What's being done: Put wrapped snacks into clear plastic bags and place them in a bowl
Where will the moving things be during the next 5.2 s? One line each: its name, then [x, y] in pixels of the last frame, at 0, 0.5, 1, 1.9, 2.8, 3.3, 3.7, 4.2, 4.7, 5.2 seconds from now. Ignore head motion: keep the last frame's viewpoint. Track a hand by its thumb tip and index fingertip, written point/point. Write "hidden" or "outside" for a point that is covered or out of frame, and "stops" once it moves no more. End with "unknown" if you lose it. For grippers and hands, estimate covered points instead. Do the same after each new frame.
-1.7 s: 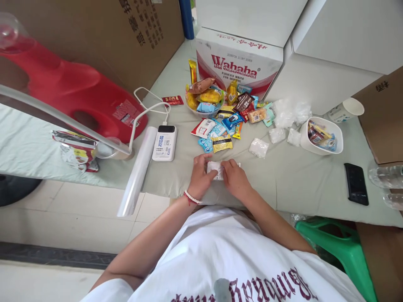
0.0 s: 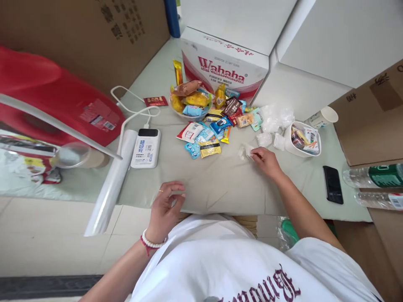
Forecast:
clear plastic bag: [247, 153] [230, 175] [229, 173] [233, 175] [237, 183] [232, 183] [245, 180] [232, 176] [219, 180] [221, 181]
left hand: [187, 193]/[186, 192] [227, 171]/[222, 173] [221, 181]/[218, 182] [217, 177]/[214, 181] [225, 168]/[224, 173] [219, 172]/[217, 175] [251, 184]/[243, 167] [207, 168]/[204, 172] [198, 171]/[189, 161] [189, 167]/[181, 158]
right hand: [249, 156]/[247, 157] [233, 178]/[233, 178] [255, 167]/[244, 167] [230, 181]/[229, 181] [258, 194]/[255, 194] unknown

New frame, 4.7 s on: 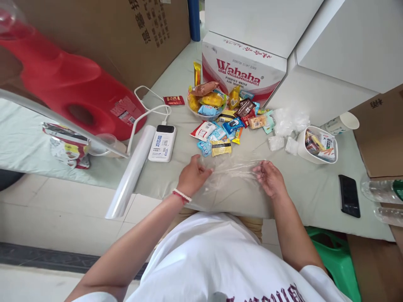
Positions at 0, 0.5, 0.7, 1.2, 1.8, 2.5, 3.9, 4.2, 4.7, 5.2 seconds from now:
clear plastic bag: [232, 178] [235, 178] [237, 177] [235, 179] [235, 179] [235, 179] [247, 174] [245, 173] [229, 177] [228, 180]
orange snack packet: [257, 122] [257, 122] [257, 122] [257, 122] [263, 118] [236, 176] [236, 176] [236, 176] [230, 176] [230, 177]
left hand: [209, 168]/[201, 158] [201, 163]/[194, 154] [219, 200]/[222, 194] [199, 191]/[201, 192] [221, 191]/[222, 172] [203, 217]/[212, 196] [234, 177]/[239, 171] [233, 176]/[238, 169] [208, 178]/[215, 181] [215, 177]/[211, 180]
right hand: [262, 161]/[260, 164] [266, 183]/[265, 176] [263, 181]/[263, 176] [280, 180]/[279, 173] [263, 129]/[263, 114] [251, 218]/[249, 193] [271, 149]/[268, 146] [239, 154]/[238, 142] [241, 187]/[225, 179] [241, 187]/[224, 180]

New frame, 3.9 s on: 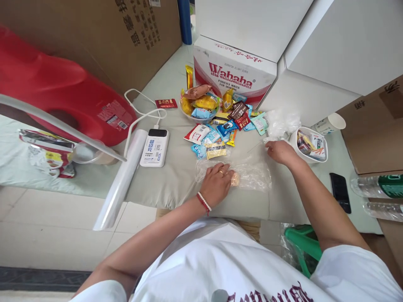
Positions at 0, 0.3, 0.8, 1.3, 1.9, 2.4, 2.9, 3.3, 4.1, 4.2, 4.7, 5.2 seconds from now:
clear plastic bag: [242, 176] [240, 175] [225, 180] [223, 183] [237, 177] [229, 173] [340, 133] [309, 138] [314, 135] stops
orange snack packet: [234, 179] [234, 179] [226, 179] [226, 179] [234, 177] [228, 174] [339, 134] [309, 139] [314, 135] stops
clear plastic bag: [285, 147] [285, 147] [285, 147] [285, 147] [285, 147] [285, 147] [285, 147] [285, 147] [249, 174] [241, 180] [235, 177] [221, 164]
left hand: [230, 179]/[235, 173] [229, 178]/[233, 170] [204, 182]/[211, 184] [211, 180]/[207, 184] [228, 176]/[221, 169] [224, 176]/[222, 181] [203, 187]/[200, 188] [190, 196]/[189, 197] [226, 194]/[226, 188] [237, 190]/[236, 186] [232, 182]/[234, 183] [220, 160]/[217, 168]
right hand: [265, 150]/[262, 147] [234, 156]/[233, 144] [237, 189]/[221, 182] [237, 189]/[220, 183] [251, 175]/[250, 172] [223, 192]/[223, 174] [340, 135]/[347, 128] [316, 130]/[316, 131] [254, 173]/[254, 176] [243, 177]/[244, 181] [238, 178]/[237, 181] [236, 167]/[237, 170]

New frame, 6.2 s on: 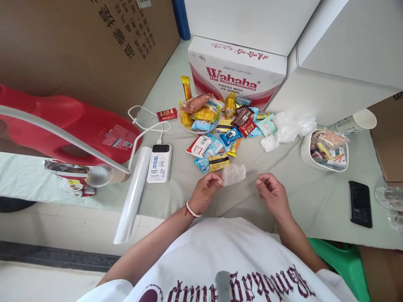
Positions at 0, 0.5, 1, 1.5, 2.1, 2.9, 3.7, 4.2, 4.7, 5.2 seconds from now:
clear plastic bag: [234, 174] [231, 179] [233, 179] [242, 180] [243, 179] [235, 179] [228, 184] [229, 185] [229, 188] [226, 186]
left hand: [223, 181]/[220, 184] [223, 183]/[221, 184] [207, 182]/[199, 180] [234, 182]/[227, 184] [241, 184]/[234, 184] [229, 186]/[228, 193] [216, 180]/[215, 186] [216, 189]/[216, 197] [220, 186]/[216, 193] [200, 189]/[200, 192]
right hand: [253, 182]/[253, 183] [237, 187]/[239, 189] [258, 190]/[260, 195] [251, 194]/[253, 199] [247, 201]/[249, 204] [241, 183]/[241, 184] [248, 190]/[248, 192] [238, 173]/[236, 175] [236, 177]/[239, 181] [247, 178]/[249, 183]

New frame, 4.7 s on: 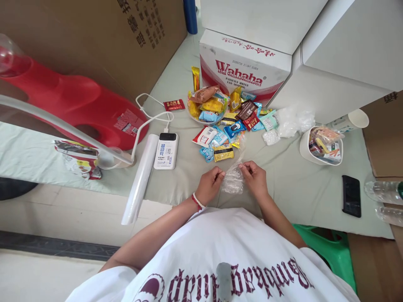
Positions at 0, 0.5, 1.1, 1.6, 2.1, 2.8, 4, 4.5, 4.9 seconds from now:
clear plastic bag: [234, 174] [231, 172] [236, 177] [231, 179] [233, 177] [238, 179] [233, 182] [249, 182] [244, 191]
left hand: [225, 172]/[220, 179] [207, 173]/[205, 178] [221, 166]/[216, 175] [220, 167]/[220, 177] [216, 169]/[221, 181] [221, 156]/[218, 164] [194, 157]/[196, 163] [223, 182]/[226, 177] [214, 200]/[220, 174]
right hand: [241, 165]/[242, 170] [250, 166]/[251, 172] [254, 170]/[255, 177] [243, 166]/[242, 162] [243, 159]/[244, 164] [254, 164]/[253, 167] [270, 158]/[267, 165] [273, 157]/[279, 148] [256, 196]/[260, 178]

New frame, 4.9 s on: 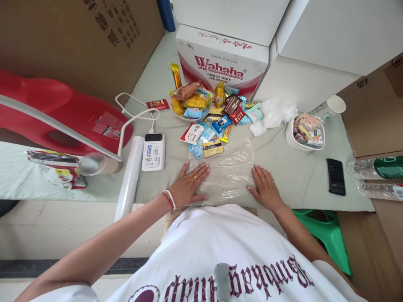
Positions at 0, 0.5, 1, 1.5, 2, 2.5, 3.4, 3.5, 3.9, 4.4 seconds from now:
clear plastic bag: [227, 174] [227, 174] [227, 174] [227, 174] [227, 174] [227, 174] [227, 174] [227, 174] [227, 174] [228, 185]
red and white snack packet: [193, 133] [193, 133] [193, 133] [203, 130] [229, 177] [227, 175] [223, 180] [224, 180] [224, 177] [227, 177]
narrow yellow snack packet: [226, 134] [226, 134] [226, 134] [226, 134] [226, 134] [247, 134] [223, 180] [224, 176] [224, 182] [230, 183]
left hand: [207, 196]/[211, 170] [223, 184]/[225, 172] [226, 191]/[229, 175] [226, 191]/[230, 174] [208, 176]/[215, 167] [208, 180]/[211, 167] [205, 181]/[209, 167] [204, 181]/[209, 168] [197, 205]/[212, 197] [201, 200]/[206, 200]
right hand: [248, 188]/[250, 170] [242, 133]/[238, 130] [228, 130]/[225, 119] [215, 134]/[212, 128] [239, 169]/[236, 165] [241, 141]/[238, 133] [226, 182]/[219, 173] [227, 179]/[221, 170] [229, 189]/[222, 173] [252, 195]/[247, 194]

